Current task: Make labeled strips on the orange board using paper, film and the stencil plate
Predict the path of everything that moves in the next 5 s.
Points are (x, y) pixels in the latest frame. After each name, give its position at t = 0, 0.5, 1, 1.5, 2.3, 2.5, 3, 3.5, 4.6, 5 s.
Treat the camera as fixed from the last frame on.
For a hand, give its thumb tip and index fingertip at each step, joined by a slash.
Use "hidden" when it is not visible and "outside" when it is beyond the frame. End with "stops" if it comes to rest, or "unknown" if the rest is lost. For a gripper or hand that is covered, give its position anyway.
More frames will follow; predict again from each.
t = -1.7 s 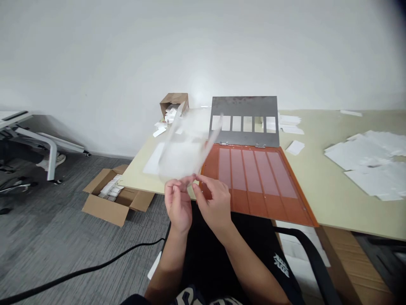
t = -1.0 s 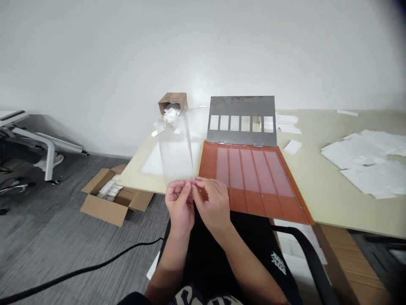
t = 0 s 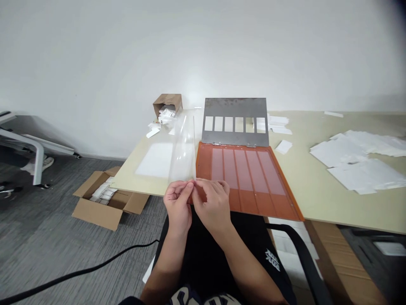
clear plastic film sheet: (183, 148) (178, 149) (187, 149) (184, 141) (190, 152) (191, 140) (185, 126) (185, 123) (221, 118) (221, 118)
left hand: (192, 184)/(185, 185) (193, 183)/(186, 184) (189, 181)/(183, 182) (185, 169)/(179, 171) (178, 126)/(176, 126) (180, 114)/(179, 113) (177, 101)/(175, 96) (181, 118)/(176, 109) (208, 131)/(212, 131) (207, 153)/(208, 153)
right hand: (195, 186)/(193, 184) (202, 186)/(194, 186) (195, 184)/(192, 185) (188, 172)/(188, 173) (200, 175)/(199, 180) (203, 179)/(202, 183) (206, 182)/(207, 181) (207, 182)/(204, 178) (211, 180)/(207, 172) (217, 179)/(217, 174)

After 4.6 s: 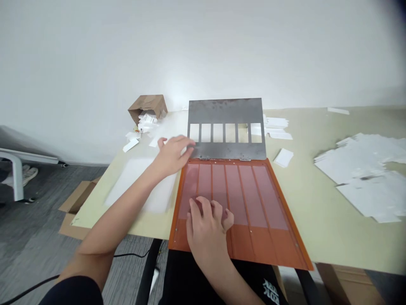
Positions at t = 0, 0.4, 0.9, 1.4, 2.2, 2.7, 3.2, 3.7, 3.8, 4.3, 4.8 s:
gray metal stencil plate: (226, 129) (226, 129) (226, 129) (223, 129) (217, 121) (229, 134) (224, 191) (226, 197) (226, 197) (225, 196) (228, 199)
left hand: (190, 149)/(196, 147) (192, 174)/(195, 171) (193, 172)/(197, 168) (229, 107)/(228, 92) (253, 60)/(215, 83) (308, 103)/(236, 105) (275, 241)/(238, 209) (260, 240)/(239, 222) (257, 239)/(238, 224) (248, 241)/(234, 232) (234, 245)/(227, 223)
right hand: (196, 213)/(191, 202) (203, 210)/(204, 202) (204, 212)/(205, 201) (288, 228)/(288, 218) (283, 224)/(286, 215) (303, 246)/(314, 238) (343, 283)/(366, 279) (333, 282)/(346, 271) (336, 283)/(349, 272) (299, 161)/(299, 153) (278, 160)/(285, 155)

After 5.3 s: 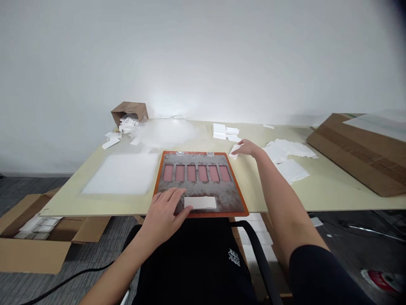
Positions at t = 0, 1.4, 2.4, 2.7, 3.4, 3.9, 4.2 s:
small stack of white paper cards: (235, 150) (174, 184) (147, 186) stops
left hand: (188, 205)/(187, 192) (169, 189)/(174, 176) (143, 188)/(138, 180) stops
right hand: (232, 154)/(237, 146) (180, 182)/(177, 179) (171, 166)/(172, 164) stops

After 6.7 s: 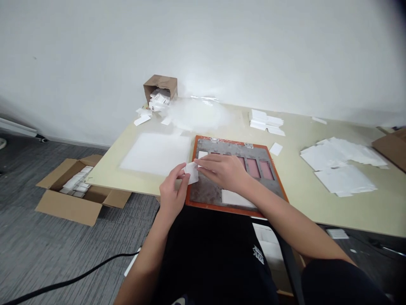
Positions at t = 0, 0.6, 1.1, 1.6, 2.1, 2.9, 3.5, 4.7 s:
small stack of white paper cards: (192, 173) (193, 172) (191, 172) (191, 172) (191, 172) (191, 172) (191, 172) (206, 176)
left hand: (187, 176)/(186, 165) (186, 176)/(185, 165) (186, 176)/(183, 165) (185, 175)/(181, 164) (185, 175)/(181, 164) (185, 175)/(181, 164) (185, 175)/(181, 164) (199, 179)/(200, 172)
right hand: (199, 168)/(192, 164) (201, 171)/(195, 166) (217, 153)/(217, 153) (221, 151)/(222, 151) (220, 152)/(221, 151) (220, 152)/(221, 152) (220, 154)/(218, 155) (213, 173)/(210, 173)

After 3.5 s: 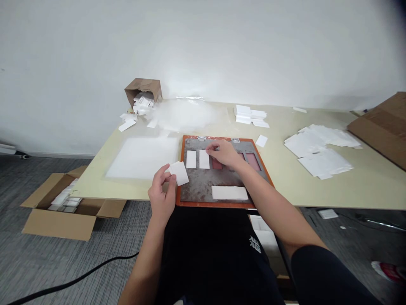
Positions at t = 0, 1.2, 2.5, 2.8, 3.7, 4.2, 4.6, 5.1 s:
small stack of white paper cards: (179, 173) (194, 175) (191, 173) stops
left hand: (174, 177)/(169, 166) (187, 179)/(187, 172) (184, 173)/(181, 167) stops
right hand: (208, 152)/(206, 153) (200, 171)/(198, 172) (218, 150)/(219, 149) (219, 150)/(218, 149) (221, 151)/(218, 153) (218, 153)/(217, 153) (217, 157)/(216, 156) (217, 157)/(216, 157)

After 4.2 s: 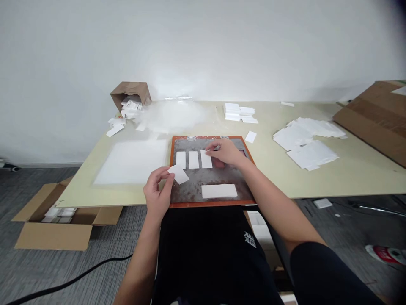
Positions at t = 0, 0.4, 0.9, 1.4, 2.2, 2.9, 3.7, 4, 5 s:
small stack of white paper cards: (179, 175) (178, 174) (178, 175) (179, 174) (179, 175) (196, 163) (222, 155) stops
left hand: (172, 176)/(168, 169) (172, 176)/(168, 169) (172, 176)/(168, 169) (172, 176)/(168, 169) (172, 176)/(168, 169) (187, 168)/(185, 160) (227, 180)/(222, 173) (225, 179)/(214, 172) (225, 179)/(221, 167)
right hand: (208, 153)/(206, 153) (206, 156)/(206, 156) (206, 156)/(206, 157) (206, 157)/(207, 158) (208, 165)/(207, 160) (204, 163)/(201, 160) (222, 149)/(221, 146) (221, 151)/(220, 148) (221, 152)/(219, 150)

